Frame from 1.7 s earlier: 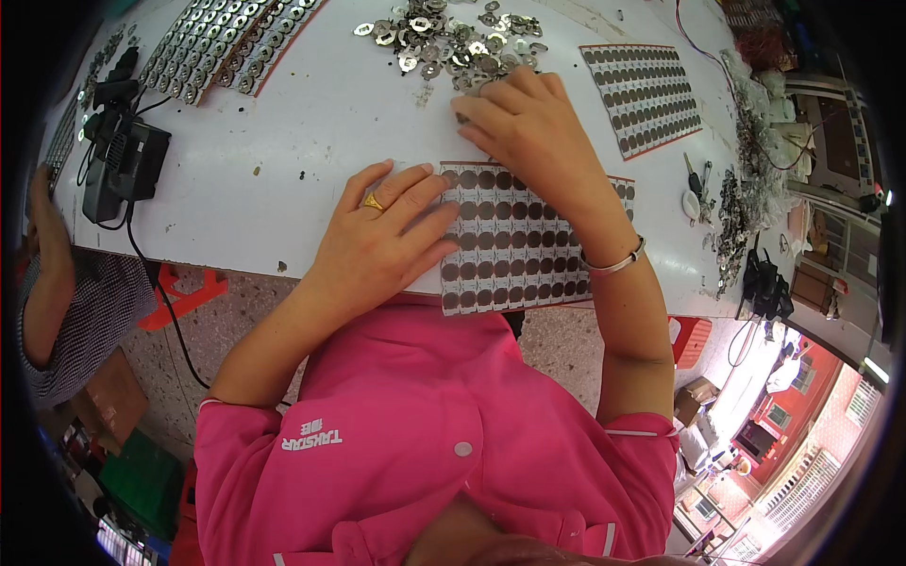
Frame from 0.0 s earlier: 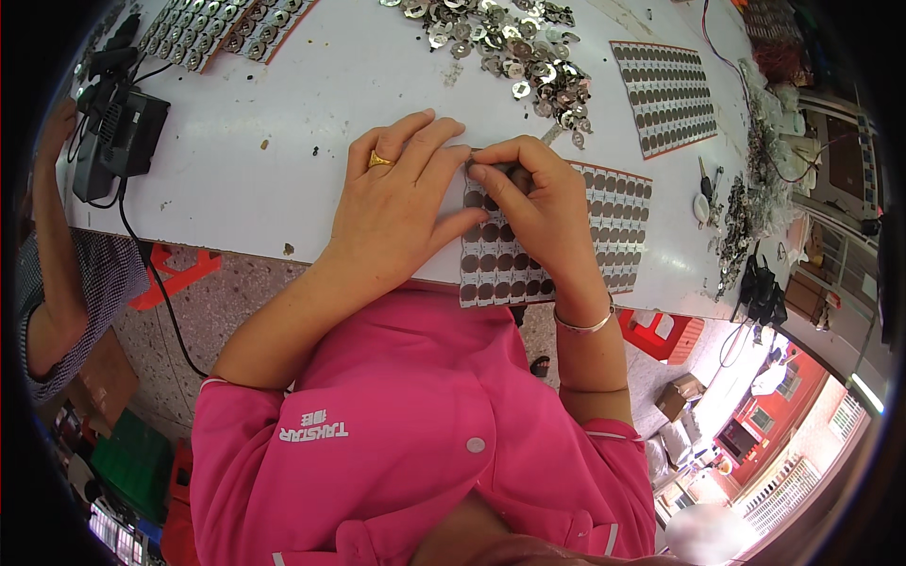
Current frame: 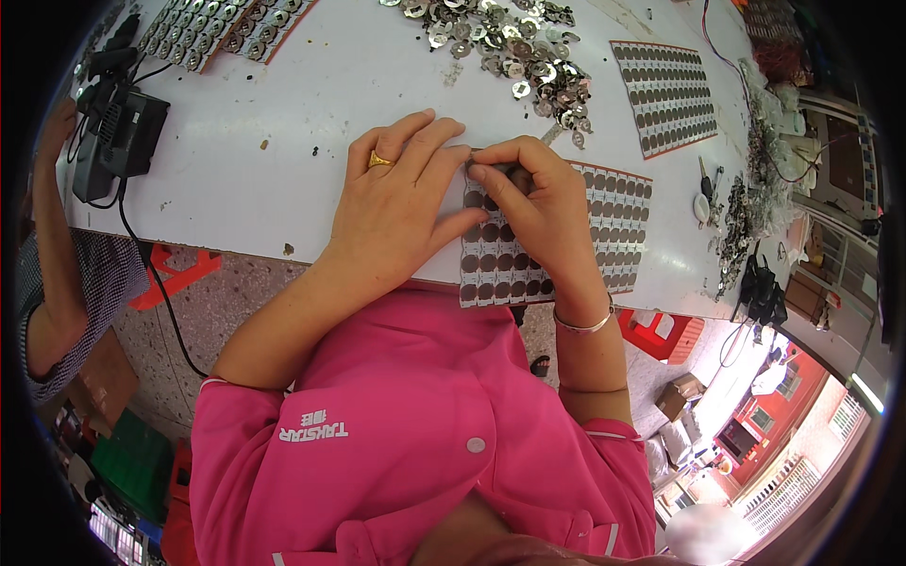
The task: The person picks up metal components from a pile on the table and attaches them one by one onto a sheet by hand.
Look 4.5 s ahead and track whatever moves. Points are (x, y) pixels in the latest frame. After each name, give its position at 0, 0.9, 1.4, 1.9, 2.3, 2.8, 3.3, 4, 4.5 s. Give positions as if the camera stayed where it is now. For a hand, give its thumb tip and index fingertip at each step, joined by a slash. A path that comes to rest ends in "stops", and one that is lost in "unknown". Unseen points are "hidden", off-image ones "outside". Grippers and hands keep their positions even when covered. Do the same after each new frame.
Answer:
silver metal disc: hidden hidden (458, 77) (482, 179) (486, 176) (490, 179) (479, 183) hidden hidden
silver metal disc: hidden hidden hidden hidden hidden hidden hidden (585, 146) (532, 184)
left hand: (467, 216)/(463, 152) (469, 231)/(470, 184) (471, 230)/(472, 185) (472, 206)/(466, 176) (460, 226)/(467, 190) (471, 250)/(466, 190) (469, 254)/(465, 196) (483, 228)/(501, 173) (503, 189)/(499, 182)
right hand: (478, 177)/(484, 161) (508, 109)/(500, 90) (471, 86)/(474, 73) (498, 193)/(496, 174) (502, 190)/(495, 175) (493, 190)/(505, 173) (490, 196)/(497, 182) (578, 150)/(581, 129) (532, 191)/(526, 165)

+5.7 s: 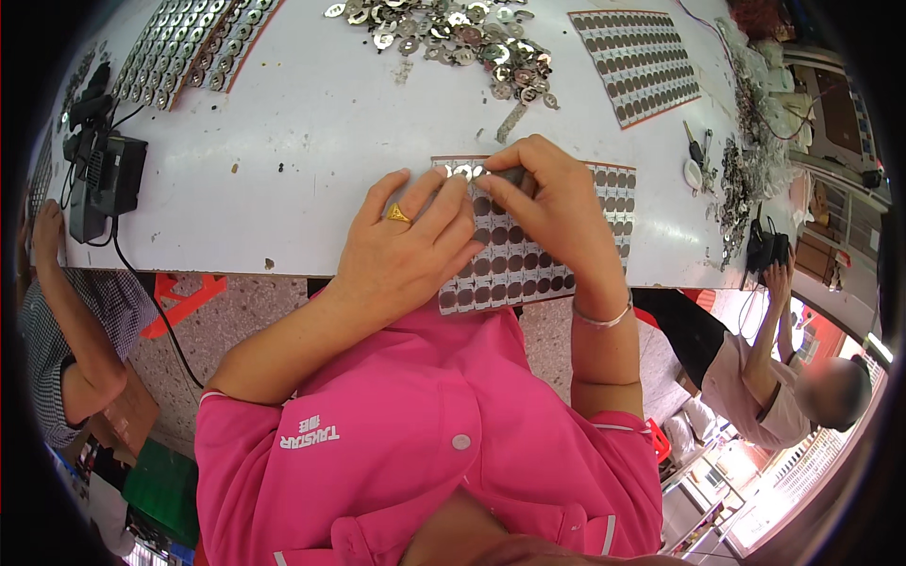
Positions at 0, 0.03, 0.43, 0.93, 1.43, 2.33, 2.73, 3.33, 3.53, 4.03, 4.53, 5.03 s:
silver metal disc: hidden hidden (553, 102) (561, 101) (497, 165) stops
silver metal disc: hidden hidden hidden hidden hidden hidden hidden hidden hidden (524, 106) (498, 185) (520, 163)
left hand: (464, 246)/(463, 205) (463, 245)/(462, 206) (473, 235)/(468, 201) (476, 212)/(475, 183) (489, 181)/(483, 170) (475, 241)/(485, 197) (474, 242)/(484, 198) (476, 249)/(483, 197) (472, 246)/(477, 197) (475, 246)/(479, 200) (485, 201)/(484, 167) (488, 220)/(507, 189)
right hand: (495, 180)/(499, 163) (499, 178)/(501, 161) (564, 111)/(565, 82) (560, 113)/(565, 84) (512, 173)/(503, 139) (504, 160)/(504, 150) (500, 162)/(501, 150) (500, 172)/(510, 157) (509, 165)/(511, 144) (535, 120)/(535, 97) (508, 201)/(498, 180) (532, 168)/(523, 158)

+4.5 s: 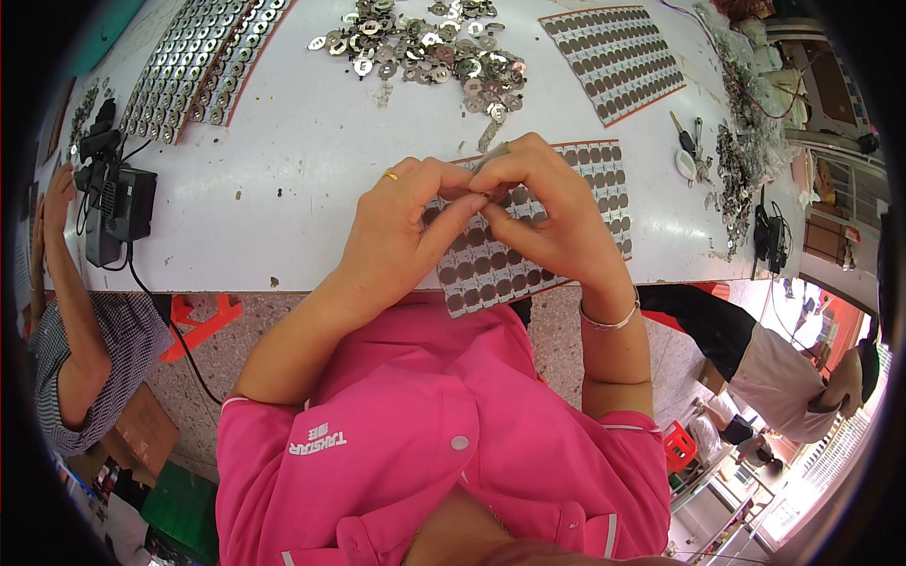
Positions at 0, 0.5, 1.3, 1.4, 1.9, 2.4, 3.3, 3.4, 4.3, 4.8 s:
silver metal disc: (478, 194) (506, 170) (497, 169) (496, 169) (488, 162) stops
silver metal disc: hidden hidden hidden hidden (516, 92) (520, 168) (494, 164) (491, 167) (501, 156) (501, 156)
sheet covered with silver discs: (173, 64) (173, 64) (173, 64) (173, 64) (173, 64) (173, 64) (173, 64) (173, 64) (209, 39) (206, 50)
left hand: (469, 210)/(465, 178) (476, 229)/(489, 196) (485, 260)/(479, 208) (485, 260)/(479, 208) (486, 257)/(483, 207) (482, 257)/(481, 211) (491, 257)/(485, 221) (486, 255)/(483, 218) (214, 120)/(220, 81) (473, 261)/(490, 230)
right hand: (491, 208)/(476, 188) (515, 174)/(506, 165) (498, 177)/(511, 166) (499, 174)/(509, 162) (532, 104)/(521, 81) (526, 174)/(514, 158) (526, 176)/(534, 163) (527, 177)/(533, 160) (528, 150)/(529, 128) (496, 71)/(492, 49)

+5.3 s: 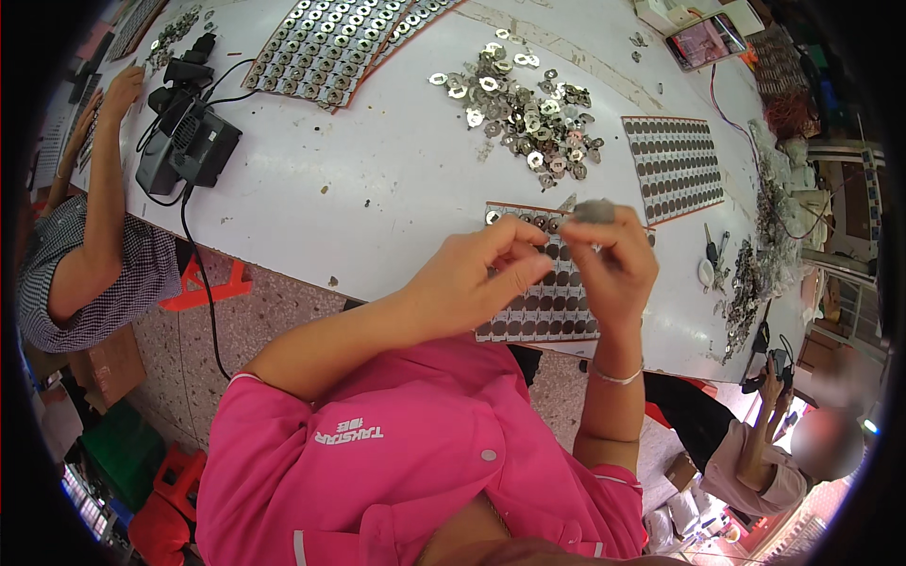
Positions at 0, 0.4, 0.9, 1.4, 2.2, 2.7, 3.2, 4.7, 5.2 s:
sheet with dark round pads: (563, 277) (563, 277) (563, 277) (563, 277) (563, 277) (562, 292) (550, 291) stops
silver metal disc: (561, 226) (561, 249) (565, 273) (593, 234) (578, 236) (571, 235) stops
silver metal disc: hidden hidden hidden hidden hidden hidden hidden (605, 188) (562, 194)
left hand: (537, 280)/(536, 254) (544, 262)/(542, 259) (535, 289)/(536, 274) (525, 311)/(538, 280) (526, 316)/(523, 291) (525, 323)/(542, 286) (524, 320)/(540, 286) (554, 257)/(563, 222) (554, 204)/(554, 182)
right hand: (566, 235)/(569, 219) (566, 270)/(595, 235) (559, 274)/(552, 259) (593, 246)/(588, 225) (571, 243)/(578, 231) (654, 147)/(665, 134) (705, 46)/(706, 61) (604, 193)/(600, 178) (566, 203)/(564, 188)

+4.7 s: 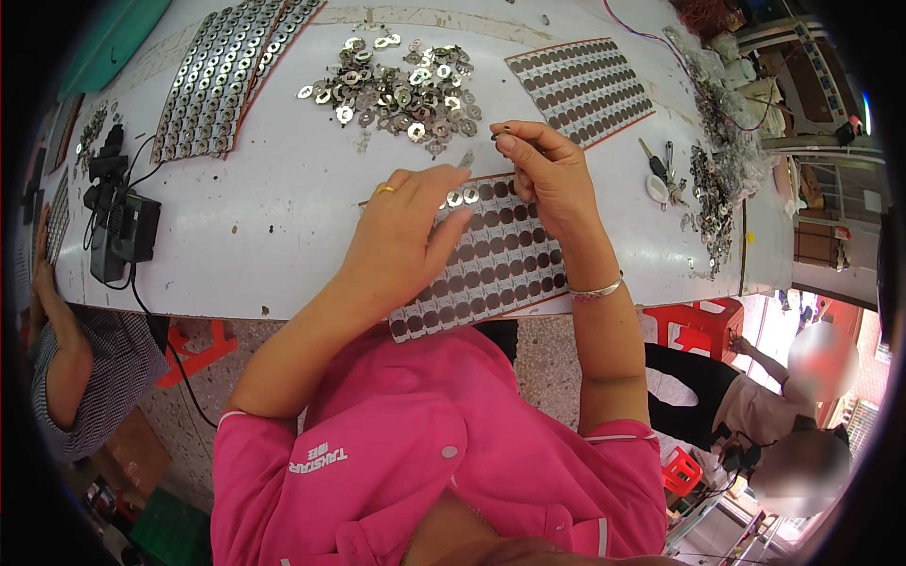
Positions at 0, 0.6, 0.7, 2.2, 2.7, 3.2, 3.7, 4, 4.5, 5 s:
silver metal disc: (498, 134) (449, 156) (447, 157) (486, 189) stops
silver metal disc: hidden hidden hidden (467, 144) (508, 179) (499, 186) stops
silver metal disc: hidden hidden hidden hidden hidden hidden hidden hidden (458, 130) (501, 143)
left hand: (464, 221)/(461, 183) (445, 168)/(440, 147) (445, 172)/(441, 166) (476, 278)/(471, 234) (474, 279)/(470, 234) unknown
right hand: (500, 139)/(493, 127) (460, 163)/(455, 149) (464, 173)/(451, 156) (483, 149)/(492, 143) (515, 191)/(511, 178) (502, 196)/(507, 186) (508, 200)/(519, 191) (508, 205)/(513, 192) (464, 131)/(466, 113) (506, 144)/(505, 136)

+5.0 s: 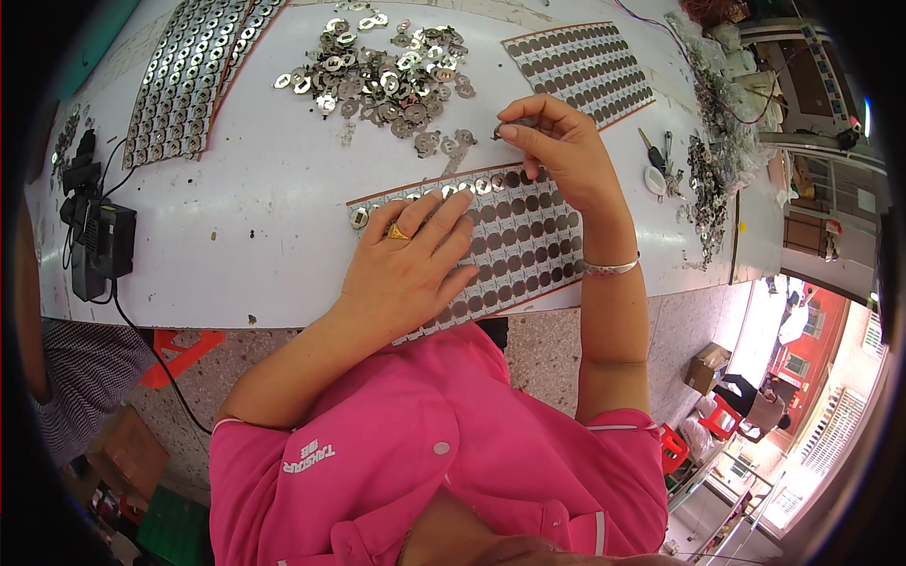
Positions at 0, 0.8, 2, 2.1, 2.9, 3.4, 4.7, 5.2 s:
silver metal disc: (498, 133) (512, 178) (512, 176) (512, 176) hidden hidden hidden hidden
silver metal disc: hidden hidden (483, 119) (483, 126) (443, 143) (441, 137) (423, 144) (420, 145)
left hand: (468, 271)/(463, 227) (463, 271)/(461, 228) (461, 253)/(463, 210) (460, 247)/(463, 204) (426, 150)/(426, 121) (425, 157)/(427, 141) (406, 141)/(423, 152) (405, 144)/(420, 149)
right hand: (503, 134)/(502, 124) (513, 188)/(519, 174) (489, 129)/(488, 117) (490, 130)/(490, 118) (474, 163)/(458, 144) (452, 136)/(445, 110) (448, 171)/(430, 147) (440, 175)/(426, 150)

